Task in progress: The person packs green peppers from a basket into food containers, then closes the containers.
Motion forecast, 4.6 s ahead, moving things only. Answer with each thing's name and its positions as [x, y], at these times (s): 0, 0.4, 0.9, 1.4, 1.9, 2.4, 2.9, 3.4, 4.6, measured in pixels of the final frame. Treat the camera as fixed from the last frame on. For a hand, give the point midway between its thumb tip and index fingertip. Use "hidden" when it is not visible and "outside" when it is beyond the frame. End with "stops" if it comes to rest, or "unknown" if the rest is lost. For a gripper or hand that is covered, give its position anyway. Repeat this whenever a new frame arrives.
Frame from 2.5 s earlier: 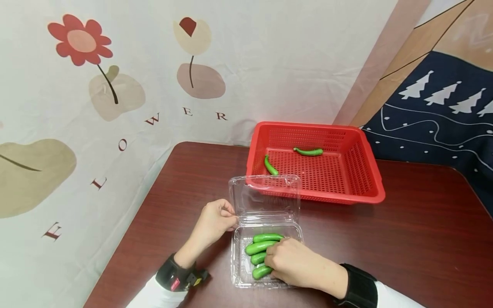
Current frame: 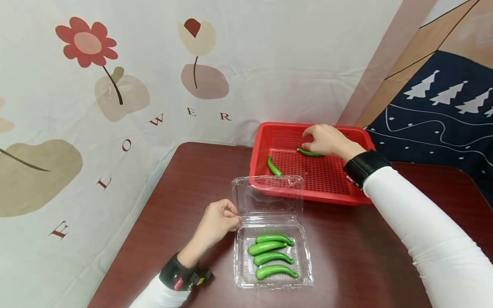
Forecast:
green pepper: [310, 153] [307, 153] [314, 161] [321, 167] [321, 170] [324, 165] [324, 148] [324, 140] [292, 190]
right hand: [305, 141] [309, 155] [321, 162] [327, 161] [327, 165] [322, 165] [322, 148] [324, 139] [294, 196]

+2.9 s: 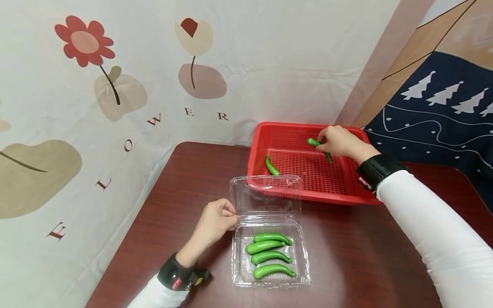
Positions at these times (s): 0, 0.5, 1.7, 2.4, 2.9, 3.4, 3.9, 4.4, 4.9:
green pepper: [322, 148] [322, 140] [290, 190] [269, 246] [268, 261] [268, 264] [268, 264] [269, 263] [273, 261]
right hand: [319, 148] [321, 140] [291, 197] [270, 251] [271, 267] [271, 269] [272, 269] [274, 260] [280, 228]

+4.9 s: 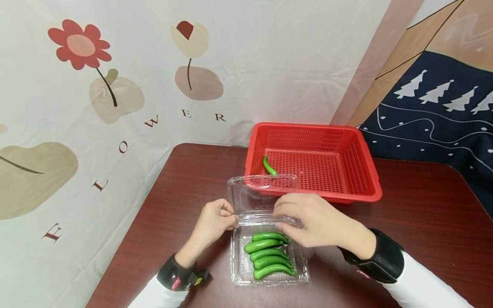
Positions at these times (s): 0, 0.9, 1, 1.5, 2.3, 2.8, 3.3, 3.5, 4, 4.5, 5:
green pepper: [268, 166] [268, 166] [268, 166] [267, 166] [278, 169] [282, 159] [285, 149] [286, 143] [295, 141] [292, 164] [274, 206]
right hand: [277, 226] [275, 147] [274, 146] [270, 158] [282, 171] [284, 164] [287, 154] [289, 148] [299, 145] [298, 168] [275, 211]

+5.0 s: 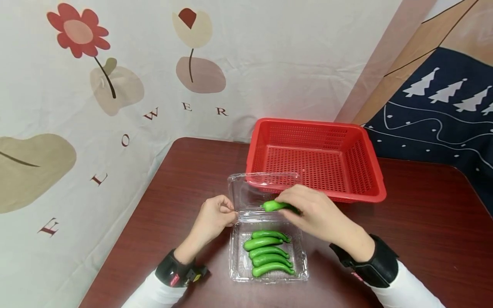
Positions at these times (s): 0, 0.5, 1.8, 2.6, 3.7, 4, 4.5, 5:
green pepper: [279, 206] [264, 237] [264, 247] [294, 244] stops
clear plastic clamshell container: [267, 228] [267, 228] [266, 228] [276, 230] [293, 231] [294, 231] [296, 232] [298, 236]
left hand: [233, 217] [234, 217] [234, 216] [244, 216] [263, 214] stops
right hand: [279, 210] [264, 241] [264, 248] [308, 213] [338, 189] [339, 190] [344, 200] [347, 220]

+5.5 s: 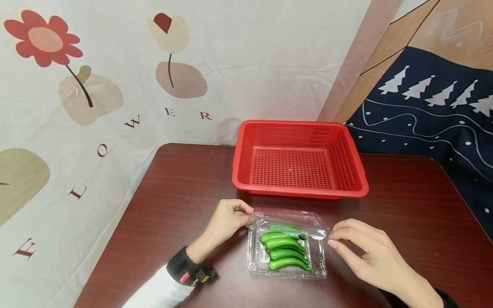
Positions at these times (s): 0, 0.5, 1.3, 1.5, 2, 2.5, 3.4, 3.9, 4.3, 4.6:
left hand: [254, 219] [246, 215] [248, 252] [249, 258] [251, 260] stops
right hand: [334, 246] [331, 270] [327, 284] [325, 285] [328, 273] [337, 259] [325, 278] stops

